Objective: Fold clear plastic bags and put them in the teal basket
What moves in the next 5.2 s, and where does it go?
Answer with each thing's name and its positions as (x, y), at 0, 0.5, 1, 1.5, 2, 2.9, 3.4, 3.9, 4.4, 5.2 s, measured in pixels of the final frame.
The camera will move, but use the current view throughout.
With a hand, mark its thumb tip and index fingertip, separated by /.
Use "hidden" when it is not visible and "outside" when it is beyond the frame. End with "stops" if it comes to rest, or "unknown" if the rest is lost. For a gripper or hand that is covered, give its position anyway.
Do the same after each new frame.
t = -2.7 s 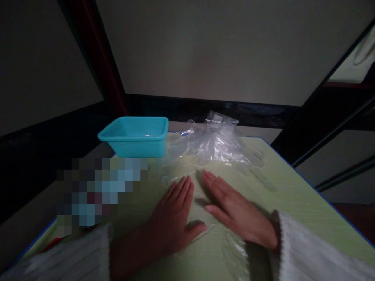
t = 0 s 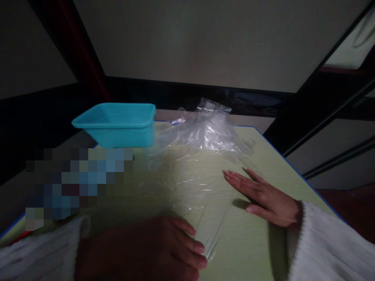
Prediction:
clear disposable plastic glove: (190, 201) (185, 198) (189, 195) (192, 190) (194, 188) (195, 190) (194, 189) (195, 191) stops
left hand: outside (184, 271)/(191, 270) (192, 242)/(200, 220) (192, 208)/(192, 213) (191, 202)/(189, 214) (191, 204)/(189, 214) (190, 199)/(189, 214) (182, 195)/(184, 194) (197, 244)/(211, 213) (196, 268)/(212, 227)
right hand: (242, 211)/(225, 178) (222, 253)/(214, 230) (205, 236)/(204, 240) (203, 208)/(205, 210) (220, 213)/(208, 207) (231, 219)/(208, 211) (240, 221)/(211, 208) (244, 220)/(214, 203) (241, 223)/(217, 206) (233, 208)/(226, 211)

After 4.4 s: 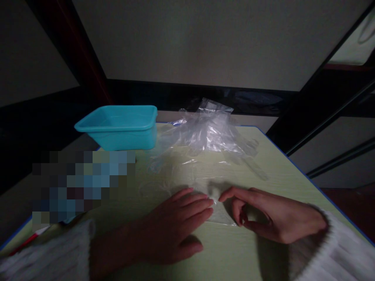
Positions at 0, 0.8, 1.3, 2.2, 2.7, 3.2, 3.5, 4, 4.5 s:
clear disposable plastic glove: (199, 194) (201, 194) (200, 202) (197, 199) stops
left hand: (203, 248)/(216, 216) (202, 273)/(217, 230) (194, 223)/(206, 196) (187, 186)/(189, 166) (182, 169)/(184, 157) (179, 164)/(181, 157) (178, 161)/(181, 162) (177, 159)/(181, 156) (177, 164)/(183, 166)
right hand: (246, 226)/(221, 209) (238, 211)/(231, 214) (227, 188)/(219, 188) (219, 204)/(207, 173) (219, 205)/(208, 173) (219, 205)/(207, 174) (219, 204)/(207, 173) stops

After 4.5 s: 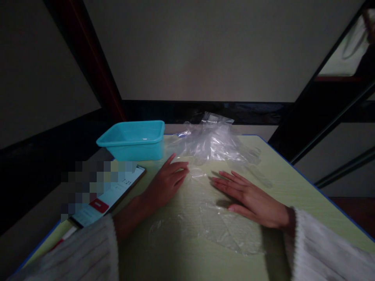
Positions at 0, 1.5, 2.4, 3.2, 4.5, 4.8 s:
clear disposable plastic glove: (202, 207) (204, 208) (205, 209) (206, 208) (203, 200) (205, 200)
left hand: (185, 174)/(191, 175) (195, 194)/(200, 181) (197, 197)/(204, 183) (199, 207)/(200, 181) (196, 194)/(192, 174) (197, 197)/(192, 174)
right hand: (225, 211)/(211, 184) (215, 212)/(209, 186) (214, 212)/(208, 188) (214, 222)/(203, 183) (225, 214)/(214, 178) unknown

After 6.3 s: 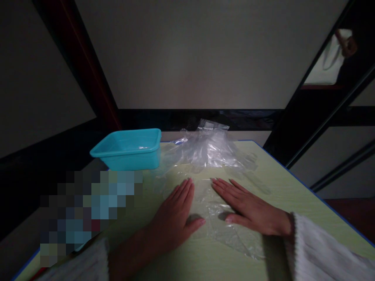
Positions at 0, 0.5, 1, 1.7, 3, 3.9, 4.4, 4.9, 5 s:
clear disposable plastic glove: (204, 210) (207, 211) (207, 212) (207, 217) (209, 231) (208, 228) (208, 223) stops
left hand: (200, 218)/(196, 187) (194, 212)/(195, 188) (187, 201)/(190, 181) (224, 277)/(246, 262) (191, 212)/(197, 198) (188, 204)/(192, 186) outside/(240, 278) unknown
right hand: (224, 223)/(211, 185) (236, 199)/(225, 187) (239, 204)/(229, 202) (237, 207)/(223, 200) (232, 218)/(215, 199) (228, 214)/(213, 189) (223, 209)/(209, 186) (229, 208)/(216, 190) (229, 207)/(218, 191)

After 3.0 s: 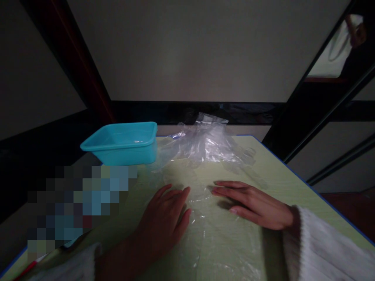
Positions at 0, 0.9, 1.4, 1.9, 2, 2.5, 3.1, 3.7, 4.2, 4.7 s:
clear disposable plastic glove: (205, 226) (204, 223) (205, 218) (207, 220) (207, 220) (203, 216) (202, 213) (203, 211) (204, 208) (205, 208)
left hand: (188, 207)/(194, 193) (184, 199)/(189, 181) outside/(236, 273) unknown
right hand: (229, 213)/(212, 194) (226, 209)/(210, 184) (220, 204)/(206, 181) (226, 203)/(213, 184) (227, 202)/(215, 186) (224, 206)/(210, 184) (222, 201)/(211, 184) (224, 205)/(212, 191) (222, 236)/(207, 191) (225, 233)/(208, 187)

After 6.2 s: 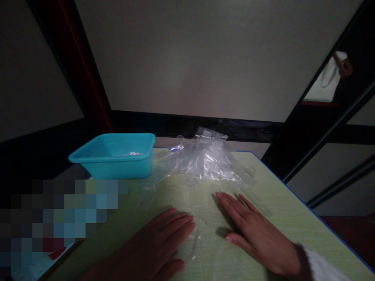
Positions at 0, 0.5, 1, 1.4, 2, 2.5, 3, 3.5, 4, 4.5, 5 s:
clear disposable plastic glove: (200, 236) (200, 237) (199, 237) (195, 240) (193, 241) (192, 246) (192, 247) (193, 248) (194, 252) (193, 243) (197, 210)
right hand: (222, 242)/(213, 197) (228, 268)/(211, 238) outside outside/(212, 268) outside/(210, 258) outside outside outside outside/(226, 271) (228, 277)/(216, 259) (220, 204)/(217, 191)

